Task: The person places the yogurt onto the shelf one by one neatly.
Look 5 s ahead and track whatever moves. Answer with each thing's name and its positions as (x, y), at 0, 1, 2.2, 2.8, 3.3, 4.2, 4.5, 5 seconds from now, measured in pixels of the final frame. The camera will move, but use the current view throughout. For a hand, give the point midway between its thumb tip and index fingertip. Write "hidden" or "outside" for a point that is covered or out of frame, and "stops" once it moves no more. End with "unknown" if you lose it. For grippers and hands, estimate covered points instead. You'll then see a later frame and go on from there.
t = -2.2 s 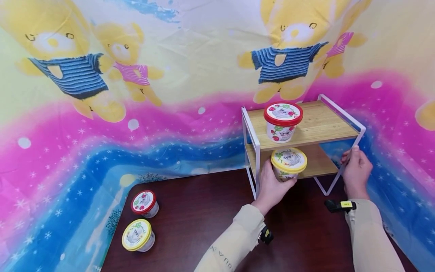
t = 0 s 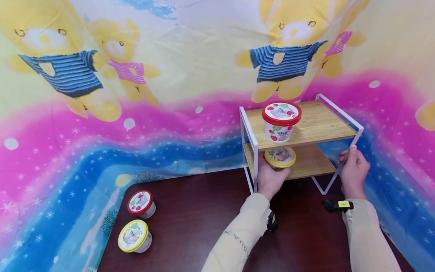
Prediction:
left hand: (280, 158) (282, 157) (288, 154) (292, 158) (290, 162) (263, 169) (253, 170) (231, 171)

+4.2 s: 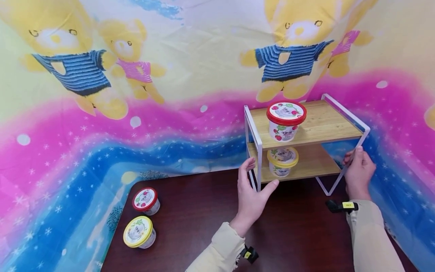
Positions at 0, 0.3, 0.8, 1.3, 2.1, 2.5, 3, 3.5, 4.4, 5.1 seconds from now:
left hand: (267, 168) (257, 169) (235, 169) (207, 167) (164, 169) (149, 179) (119, 196) (108, 211) (127, 233) (138, 235)

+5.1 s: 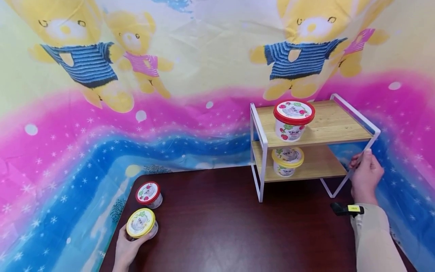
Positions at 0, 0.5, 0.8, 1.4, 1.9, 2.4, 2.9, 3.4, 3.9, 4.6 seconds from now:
yellow-lidded yogurt cup: (142, 224) (143, 223) (144, 223) (144, 217) (146, 212) (153, 206) (154, 204) (153, 201) (160, 194) (167, 188)
left hand: (141, 228) (141, 222) (141, 223) (140, 216) (143, 209) (151, 204) (155, 202) (155, 199) (163, 192) (170, 185)

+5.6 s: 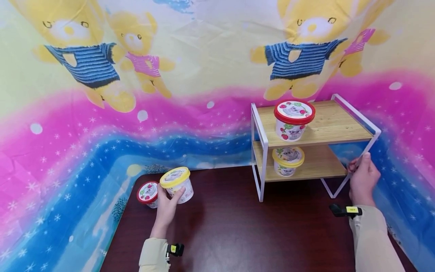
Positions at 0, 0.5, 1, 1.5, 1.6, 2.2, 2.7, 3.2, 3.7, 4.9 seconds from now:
yellow-lidded yogurt cup: (177, 184) (176, 188) (176, 188) (179, 185) (180, 184) (182, 183) (188, 180) (195, 179) (201, 179) (218, 182)
left hand: (177, 184) (181, 187) (179, 187) (181, 184) (182, 184) (186, 182) (191, 179) (198, 178) (205, 181) (221, 183)

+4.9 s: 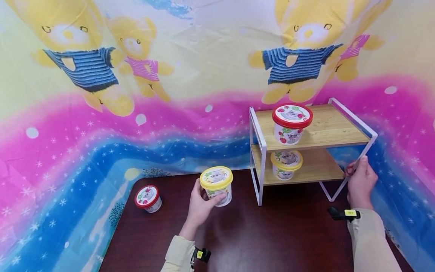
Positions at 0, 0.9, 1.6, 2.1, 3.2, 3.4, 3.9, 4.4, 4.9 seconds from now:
yellow-lidded yogurt cup: (217, 185) (227, 188) (235, 189) (239, 190) (253, 188) (257, 188) (273, 193) (284, 195) (291, 195)
left hand: (220, 186) (230, 189) (237, 190) (242, 191) (256, 188) (260, 189) (275, 195) (285, 197) (292, 197)

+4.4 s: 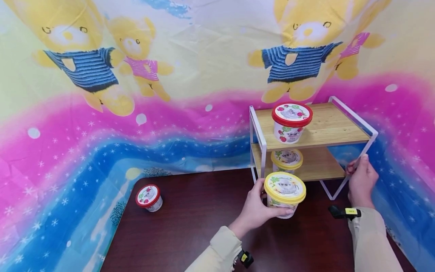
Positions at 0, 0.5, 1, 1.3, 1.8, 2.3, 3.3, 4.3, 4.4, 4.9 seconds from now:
yellow-lidded yogurt cup: (284, 194) (291, 194) (297, 192) (304, 189) (312, 184) (319, 178) (326, 167) (330, 162) (327, 162) (320, 158)
left hand: (285, 195) (292, 195) (299, 194) (305, 190) (313, 185) (318, 178) (327, 168) (330, 162) (329, 163) (319, 160)

